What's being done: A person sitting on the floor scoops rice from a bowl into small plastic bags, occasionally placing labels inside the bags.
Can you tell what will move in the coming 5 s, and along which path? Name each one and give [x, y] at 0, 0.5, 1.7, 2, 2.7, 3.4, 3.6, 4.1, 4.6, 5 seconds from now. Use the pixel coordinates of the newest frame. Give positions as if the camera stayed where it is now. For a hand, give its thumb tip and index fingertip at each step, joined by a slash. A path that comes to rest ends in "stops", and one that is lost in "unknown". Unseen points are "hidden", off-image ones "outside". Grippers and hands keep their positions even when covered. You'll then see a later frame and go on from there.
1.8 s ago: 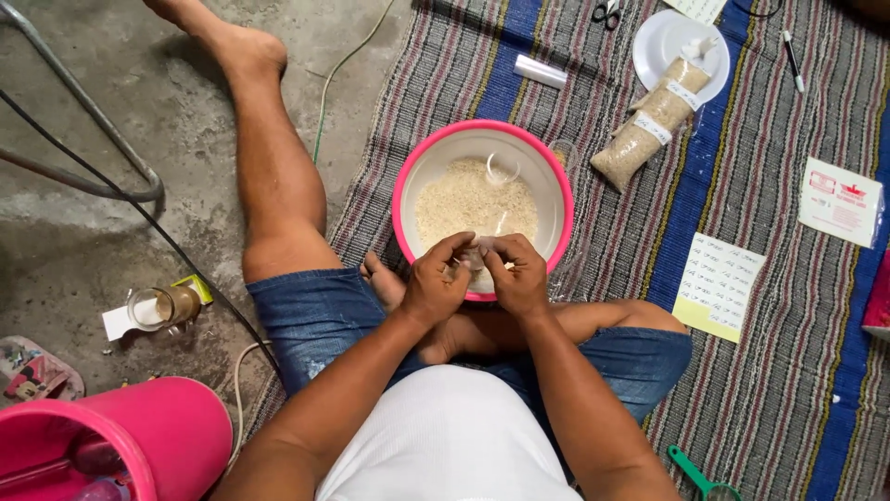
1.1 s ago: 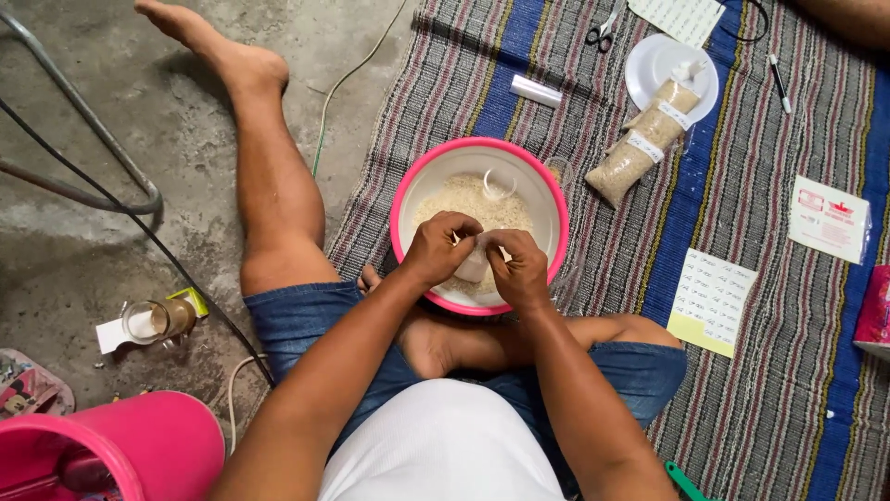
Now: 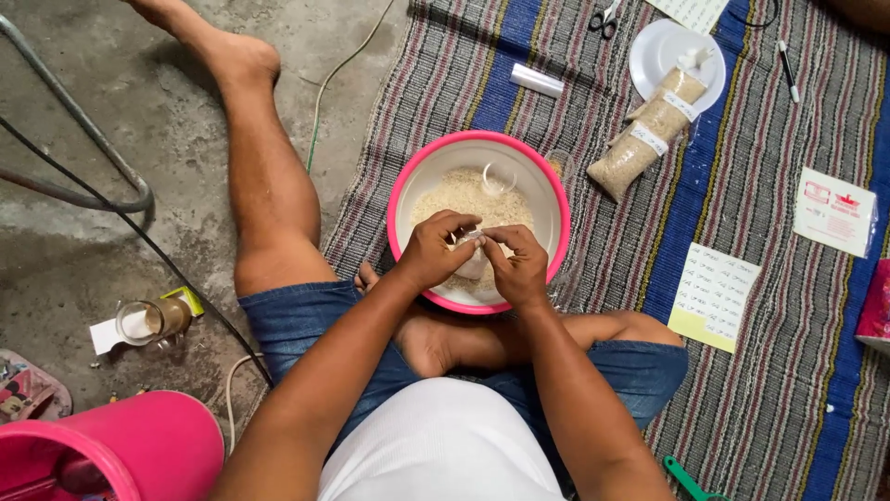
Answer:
small clear plastic bag of rice: [473, 264] [469, 267] [475, 246] [477, 248] [479, 267] [477, 262] [481, 249] [479, 222] stops
yellow-backed sheet of handwritten labels: [713, 296] [713, 296] [713, 296] [713, 296] [713, 296] [713, 296] [713, 296] [713, 296] [713, 296] [727, 280]
left hand: [473, 245]/[479, 222] [466, 242]/[473, 244] [470, 251]/[474, 241] [464, 250]/[468, 240] [469, 259]/[472, 253] [474, 259]/[473, 243] [472, 250]/[473, 232] [468, 233]/[472, 206] stops
right hand: [483, 240]/[483, 233] [482, 247]/[481, 239] [483, 256]/[478, 239] [505, 247]/[503, 223] [579, 266]/[581, 253] [598, 271]/[599, 256] [651, 243]/[660, 236] [664, 276]/[697, 267] [679, 274]/[696, 266] [683, 277]/[702, 270]

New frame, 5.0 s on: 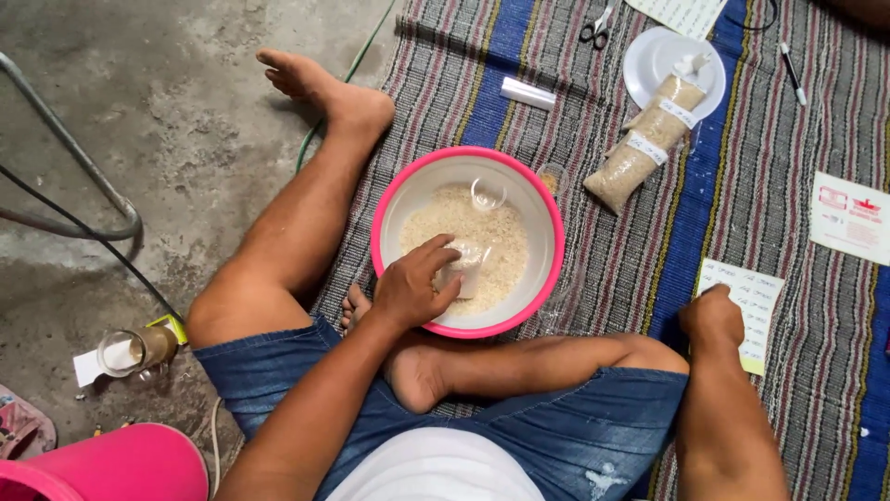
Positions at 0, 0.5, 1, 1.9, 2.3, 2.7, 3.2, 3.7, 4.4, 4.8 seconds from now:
yellow-backed sheet of handwritten labels: [744, 312] [740, 310] [716, 204] [464, 221] [464, 219] [454, 223] [473, 238] [477, 233] stops
left hand: [454, 281]/[453, 257] [453, 286]/[453, 261] [452, 285]/[451, 263] [441, 264]/[433, 297] [442, 262]/[429, 302] [454, 271]/[442, 249] [452, 274]/[452, 275] [453, 272]/[453, 262] [453, 270]/[453, 269] [454, 267]/[453, 274]
right hand: [694, 313]/[714, 304] [696, 312]/[704, 318] [694, 266]/[702, 251] [518, 270]/[515, 250] [511, 272]/[519, 246] [492, 281]/[504, 262] [516, 254]/[527, 227] [539, 255]/[539, 237] [541, 254]/[545, 232] [540, 256]/[544, 247]

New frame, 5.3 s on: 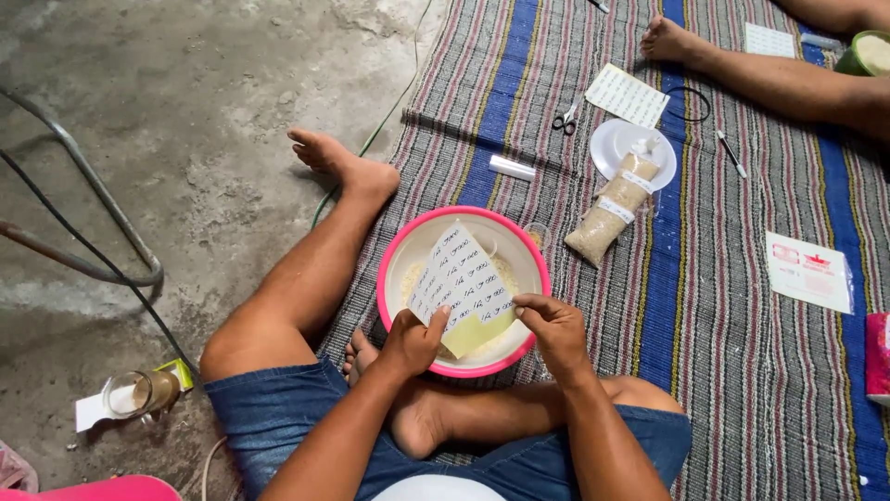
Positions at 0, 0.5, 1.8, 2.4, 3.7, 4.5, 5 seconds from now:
left hand: [449, 312]/[446, 319] [448, 310]/[445, 312] [445, 308]/[439, 301] [443, 309]/[440, 309] [443, 305]/[438, 319] stops
right hand: [518, 313]/[516, 299] [514, 316]/[510, 298] [509, 307]/[517, 295] [510, 324]/[503, 296] [500, 326]/[494, 305] [500, 317]/[492, 308] [502, 323]/[495, 299]

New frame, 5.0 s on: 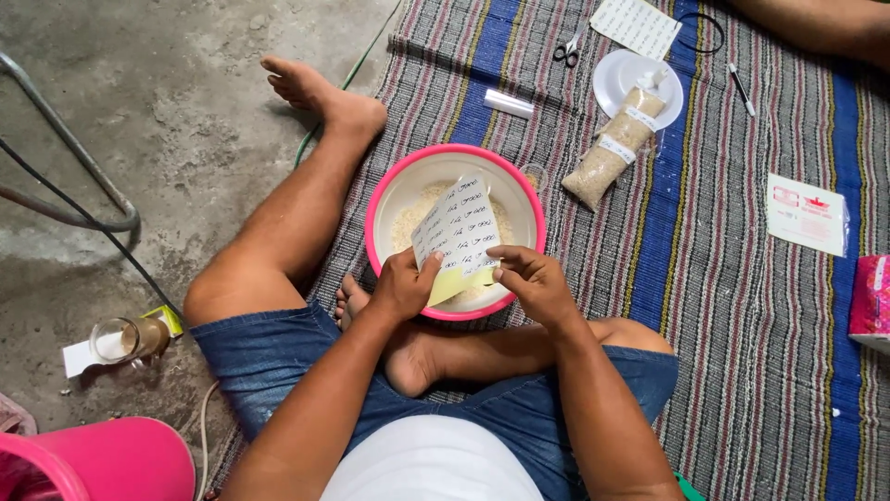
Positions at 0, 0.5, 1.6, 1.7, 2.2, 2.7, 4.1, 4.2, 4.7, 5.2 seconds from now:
right hand: [500, 276]/[494, 251] [502, 260]/[495, 251] [504, 249]/[509, 262] [504, 251]/[507, 261] [503, 247]/[501, 251] [523, 245]/[520, 245] [517, 247]/[512, 254] [511, 248]/[510, 257] [505, 252]/[503, 255] [477, 261]/[481, 259]

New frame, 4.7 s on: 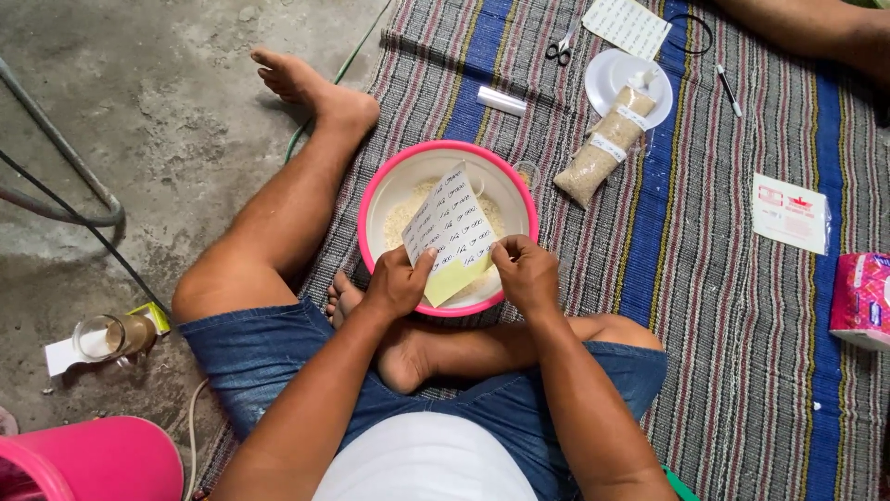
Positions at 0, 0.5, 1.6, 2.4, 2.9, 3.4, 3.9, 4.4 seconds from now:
yellow-backed sheet of handwritten labels: [451, 234] [447, 233] [457, 247] [554, 258] stops
white handwritten label sticker: hidden hidden [532, 184] [613, 214] [454, 249] [450, 254] stops
left hand: [430, 253]/[428, 267] [431, 253]/[427, 269] [432, 257]/[431, 271] [433, 270]/[443, 255] [437, 247]/[439, 273] stops
right hand: [499, 249]/[497, 252] [471, 258]/[475, 256] [496, 246]/[544, 190] [598, 246]/[626, 222] [467, 282]/[469, 258] [463, 283]/[466, 265] [454, 256]/[468, 261] [455, 259]/[463, 260]

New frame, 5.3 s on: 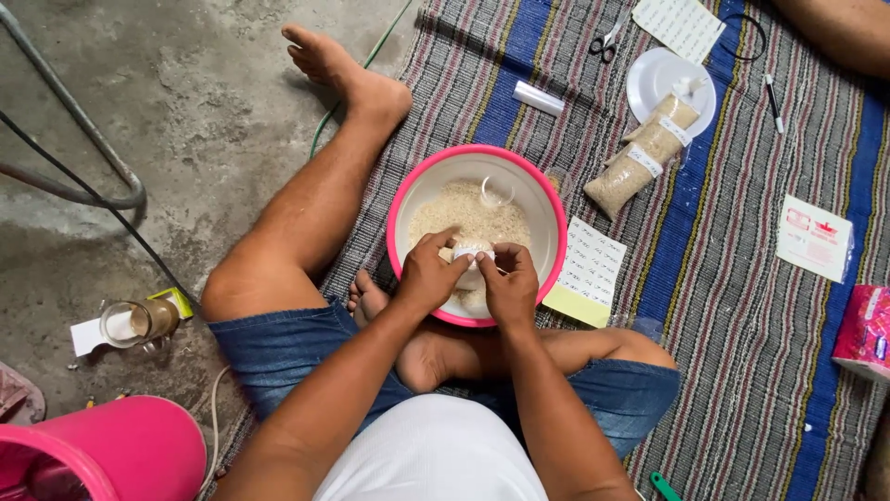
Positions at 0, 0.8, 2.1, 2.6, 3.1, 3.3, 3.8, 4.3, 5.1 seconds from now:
small clear plastic bag of rice: [470, 278] [472, 271] [464, 263] [471, 262] [485, 261] [484, 266] [481, 268] [487, 272] [496, 270]
white handwritten label sticker: [473, 253] [474, 249] [464, 246] [471, 247] [489, 248] [491, 249] [496, 250] [494, 237] [507, 233]
left hand: [471, 261]/[458, 234] [468, 255]/[460, 240] [455, 273]/[456, 228] [456, 265]/[455, 230] [487, 289]/[480, 235] [481, 301]/[485, 244] [484, 299]/[484, 255] [492, 294]/[476, 230] [493, 303]/[482, 237]
right hand: [480, 256]/[495, 250] [454, 291]/[500, 246] [471, 285]/[480, 222] [461, 276]/[497, 215] [481, 272]/[531, 215] [482, 279]/[526, 223] [470, 248]/[498, 219] [488, 264]/[512, 230] [497, 265]/[507, 243]

